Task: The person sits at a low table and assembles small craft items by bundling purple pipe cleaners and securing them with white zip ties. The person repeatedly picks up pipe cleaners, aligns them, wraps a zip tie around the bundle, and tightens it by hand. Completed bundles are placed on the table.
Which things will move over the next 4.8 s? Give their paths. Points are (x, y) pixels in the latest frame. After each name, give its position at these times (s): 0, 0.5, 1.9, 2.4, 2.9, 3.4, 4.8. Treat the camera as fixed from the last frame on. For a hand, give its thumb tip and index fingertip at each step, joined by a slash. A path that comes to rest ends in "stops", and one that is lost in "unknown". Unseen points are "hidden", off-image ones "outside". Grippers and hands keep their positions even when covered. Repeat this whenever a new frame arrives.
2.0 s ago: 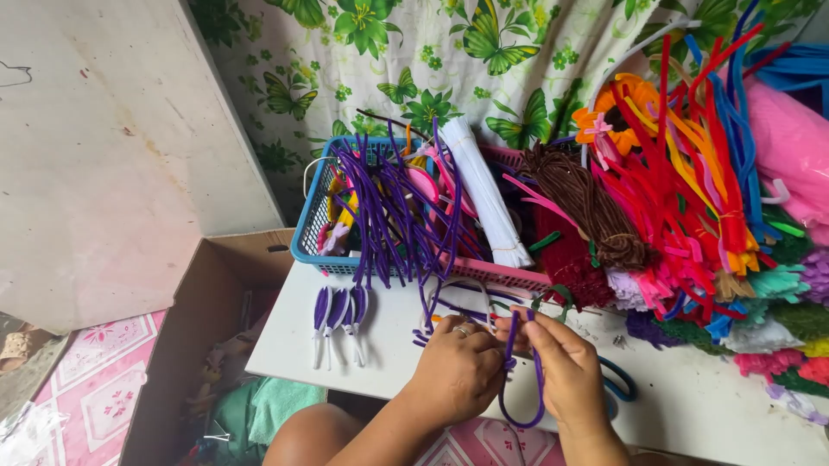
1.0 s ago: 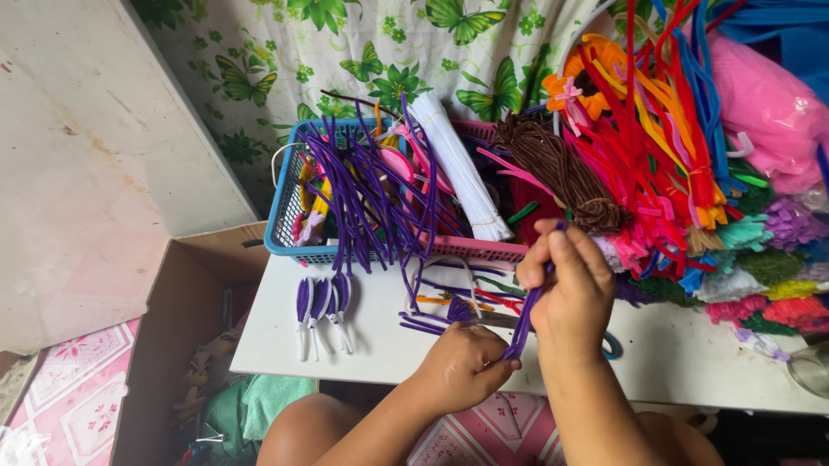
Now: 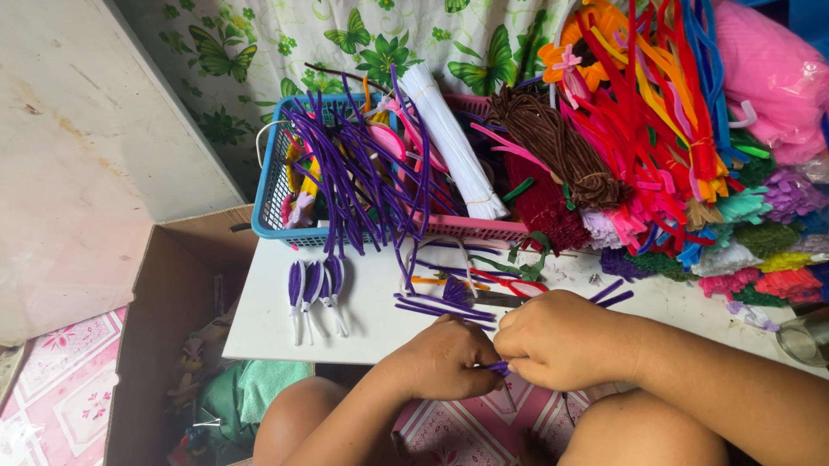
purple pipe cleaner bundle: (501, 368) (493, 378) (508, 337) (508, 349) (512, 331) (486, 322) (545, 299)
left hand: (497, 382)/(476, 378) (504, 376)/(497, 381) (506, 343)/(500, 348) (510, 356)/(510, 353) (514, 338)/(511, 331) (491, 311)/(479, 318) (386, 255)/(388, 254)
right hand: (516, 366)/(527, 362) (510, 373)/(528, 364) (513, 339)/(513, 344) (537, 345)/(518, 338) (526, 327)/(543, 328) (512, 316)/(508, 312) (572, 295)/(570, 291)

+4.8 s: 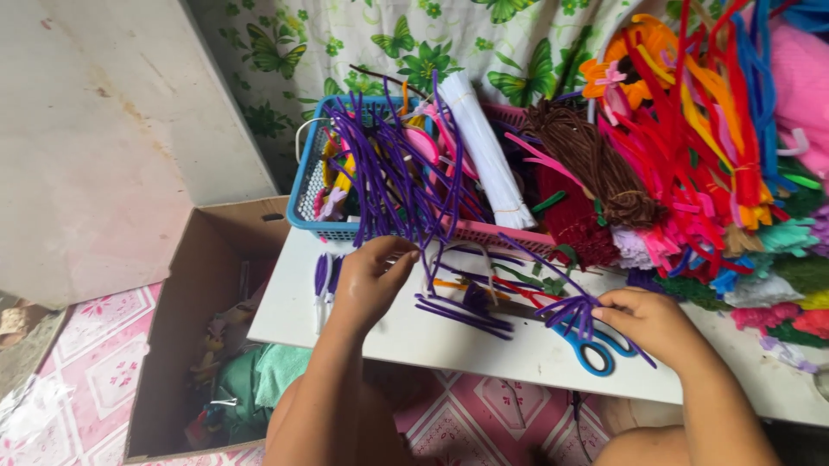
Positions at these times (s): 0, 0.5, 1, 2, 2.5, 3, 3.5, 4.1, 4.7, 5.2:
purple pipe cleaner bundle: hidden hidden hidden (390, 211) (449, 209) (588, 288) (522, 220) (484, 266) (457, 264) (463, 299)
left hand: (415, 254)/(417, 253) (405, 255)/(406, 251) (344, 216)/(365, 221) (379, 214)/(392, 219) (423, 239)/(417, 206) (446, 280)/(462, 270) (474, 295)/(469, 292) (504, 314)/(502, 309) (499, 311)/(496, 314) (434, 278)/(437, 266)
right hand: (598, 312)/(595, 308) (597, 312)/(589, 299) (494, 302)/(482, 299) (404, 223)/(410, 221) (497, 220)/(494, 208) (736, 304)/(731, 296) (564, 296)/(558, 286) (514, 322)/(507, 324) (511, 326)/(505, 332) (518, 334)/(511, 347)

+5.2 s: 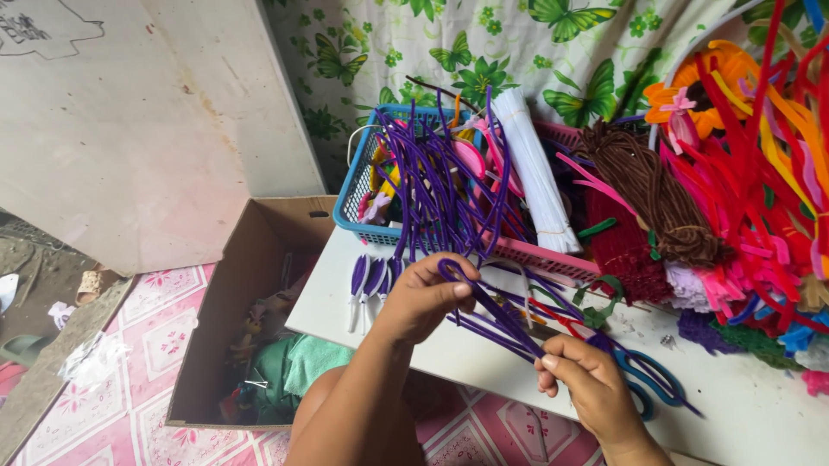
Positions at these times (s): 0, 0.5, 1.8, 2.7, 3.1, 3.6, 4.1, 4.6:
purple pipe cleaner bundle: (496, 313) (503, 304) (534, 335) (535, 331) (518, 329) (502, 306) (504, 309) (524, 327)
left hand: (469, 289)/(473, 277) (473, 279)/(484, 263) (521, 318)/(519, 321) (535, 335)/(527, 339) (515, 313)/(511, 316) (488, 284)/(485, 287) (496, 291)/(494, 294) (517, 308)/(514, 301)
right hand: (549, 357)/(541, 369) (556, 349)/(549, 358) (541, 343)/(550, 340) (550, 316)/(554, 339) (544, 328)/(536, 316) (543, 342)/(537, 335) (559, 330)/(551, 307) (527, 341)/(525, 365)

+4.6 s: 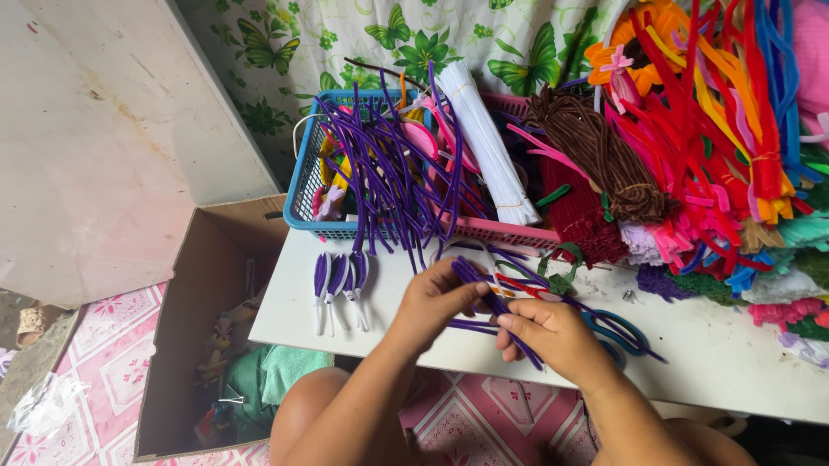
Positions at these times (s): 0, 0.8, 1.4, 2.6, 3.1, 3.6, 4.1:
purple pipe cleaner bundle: (495, 306) (498, 369) (518, 359) (504, 308) (502, 304) (496, 320) (494, 308)
left hand: (486, 289)/(483, 282) (504, 366)/(503, 362) (511, 362)/(512, 361) (504, 283)/(488, 297) (514, 301)/(501, 326) (507, 325)/(495, 343) (500, 314)/(496, 327)
right hand: (500, 319)/(501, 342) (522, 369)/(531, 383) (531, 356)/(530, 359) (500, 327)/(493, 331) (505, 339)/(492, 333) (505, 305)/(493, 302) (535, 220)/(539, 220)

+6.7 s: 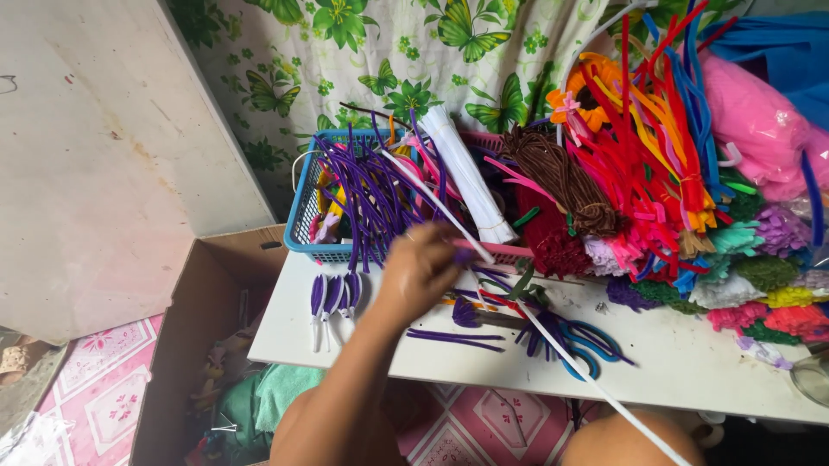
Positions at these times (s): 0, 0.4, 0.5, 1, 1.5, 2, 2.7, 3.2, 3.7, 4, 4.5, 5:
purple pipe cleaner bundle: (462, 258) (596, 435) (558, 396) (489, 328) (477, 316) (452, 299) (448, 290) (483, 317) (493, 331) (497, 333) (525, 362) (532, 394)
white pipe cleaner: hidden (599, 391) (568, 331) (557, 344) (508, 352) (496, 344) (535, 350) (528, 385) (504, 392) (509, 383) (546, 315) (556, 385)
left hand: (472, 272)/(470, 272) (600, 444)/(613, 434) (576, 414)/(590, 405) (505, 339)/(515, 336) (484, 323)/(498, 314) (455, 310)/(468, 303) (444, 297)/(432, 312) (479, 321)/(468, 324) (489, 332)/(482, 333) (492, 329)/(488, 328) (542, 371)/(505, 384) (538, 402)/(501, 403)

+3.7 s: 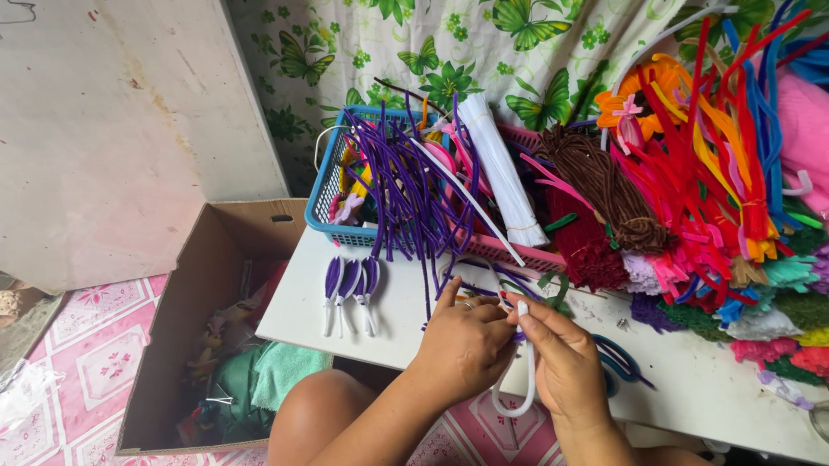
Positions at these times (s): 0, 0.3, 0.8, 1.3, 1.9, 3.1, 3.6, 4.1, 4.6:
purple pipe cleaner bundle: (517, 337) (521, 339) (552, 374) (552, 407) (546, 418) (531, 419) (555, 373) (544, 378) (548, 392)
white pipe cleaner: (521, 401) (528, 392) (582, 328) (578, 400) (579, 395) (590, 436) (566, 369) (564, 399) (542, 352)
left hand: (513, 337)/(505, 337) (516, 334)/(511, 333) (569, 386)/(527, 394) (558, 416)/(519, 412) (563, 412)/(562, 412) (548, 402)/(548, 407) (554, 380)/(545, 380) (560, 387)/(565, 386) (550, 379)/(541, 379)
right hand: (525, 320)/(518, 298) (537, 317)/(528, 305) (648, 256)/(644, 242) (573, 414)/(566, 399) (573, 405)/(575, 409) (564, 401)/(576, 400) (569, 372)/(573, 387) (581, 379)/(573, 374) (560, 368)/(563, 371)

